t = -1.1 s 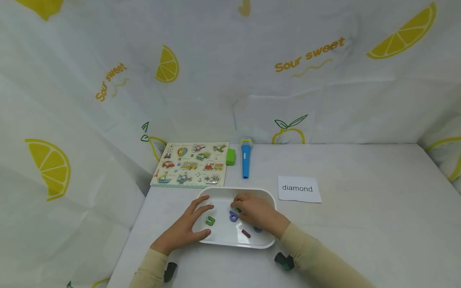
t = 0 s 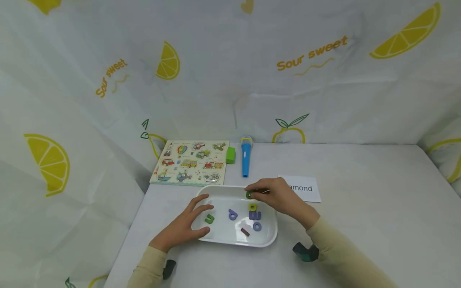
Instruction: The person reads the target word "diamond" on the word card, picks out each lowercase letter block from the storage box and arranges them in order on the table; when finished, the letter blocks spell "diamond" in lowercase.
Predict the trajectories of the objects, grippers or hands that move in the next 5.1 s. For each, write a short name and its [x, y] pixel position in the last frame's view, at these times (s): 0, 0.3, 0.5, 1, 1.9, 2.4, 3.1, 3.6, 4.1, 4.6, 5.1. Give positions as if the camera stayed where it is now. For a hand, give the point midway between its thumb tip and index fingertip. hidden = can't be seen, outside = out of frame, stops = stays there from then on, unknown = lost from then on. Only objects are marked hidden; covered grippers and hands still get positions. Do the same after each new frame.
green letter d: [249, 194] [282, 195] [290, 205] [287, 213] [283, 213] stops
dark red letter i: [245, 232] [245, 232] [245, 232] [245, 232] [245, 232] [245, 232] [245, 228] [245, 224] [272, 211] [295, 218] [293, 214]
right hand: [253, 196] [286, 195] [296, 207] [293, 216] [272, 214] [244, 233] [243, 232] [248, 226] [278, 212] [300, 217] [299, 210]

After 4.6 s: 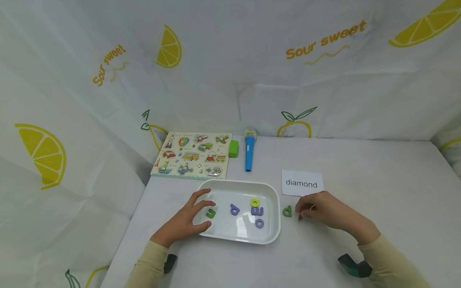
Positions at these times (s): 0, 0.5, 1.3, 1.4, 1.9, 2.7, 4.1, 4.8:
yellow letter a: [255, 202] [255, 202] [255, 202] [255, 202] [255, 202] [253, 206] hidden [289, 189]
right hand: [305, 215] [304, 208] [298, 213] [297, 213] [284, 206] [253, 206] [256, 208] [289, 193]

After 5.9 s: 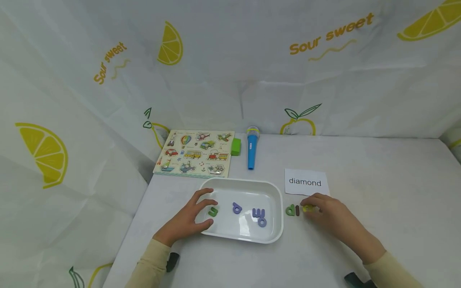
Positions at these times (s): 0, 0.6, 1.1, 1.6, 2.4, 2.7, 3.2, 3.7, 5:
purple letter m: [259, 213] [259, 213] [259, 213] [259, 213] hidden hidden [248, 214] [255, 211] [322, 203]
right hand: [311, 212] [308, 213] [296, 210] [257, 221] [253, 216] [253, 217] [251, 217] [255, 216] [323, 206]

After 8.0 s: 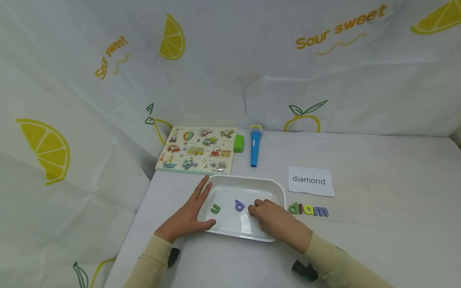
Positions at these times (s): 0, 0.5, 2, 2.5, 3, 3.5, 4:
purple letter o: [262, 220] [259, 218] [341, 211] [334, 212] stops
right hand: [260, 220] [259, 222] [342, 214] [337, 216] [328, 210] [262, 213] [226, 214]

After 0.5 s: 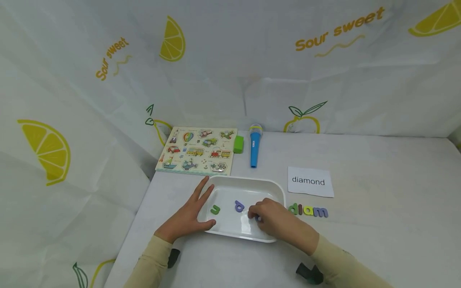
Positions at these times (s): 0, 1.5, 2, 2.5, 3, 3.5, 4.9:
purple letter o: [259, 218] [340, 211] [333, 213] stops
green letter n: [215, 210] [215, 210] [215, 210] [215, 210] [215, 210] [215, 210] [227, 203]
right hand: [259, 222] [342, 214] [336, 217] [328, 211] [262, 213] [225, 214] [231, 213]

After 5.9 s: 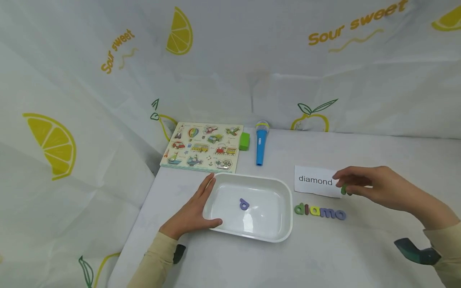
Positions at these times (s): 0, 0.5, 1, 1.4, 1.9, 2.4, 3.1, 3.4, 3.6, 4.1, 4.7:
green letter n: [344, 189] [353, 211] [351, 214] stops
purple letter d: [244, 205] [244, 205] [244, 205] [244, 205] [244, 205] [244, 205] [244, 205] [242, 205] [243, 207] [256, 207] hidden
right hand: [347, 188] [355, 207] [353, 214] [351, 214] [313, 207] [259, 213] [244, 211] [245, 209] [244, 211] [260, 209] unknown

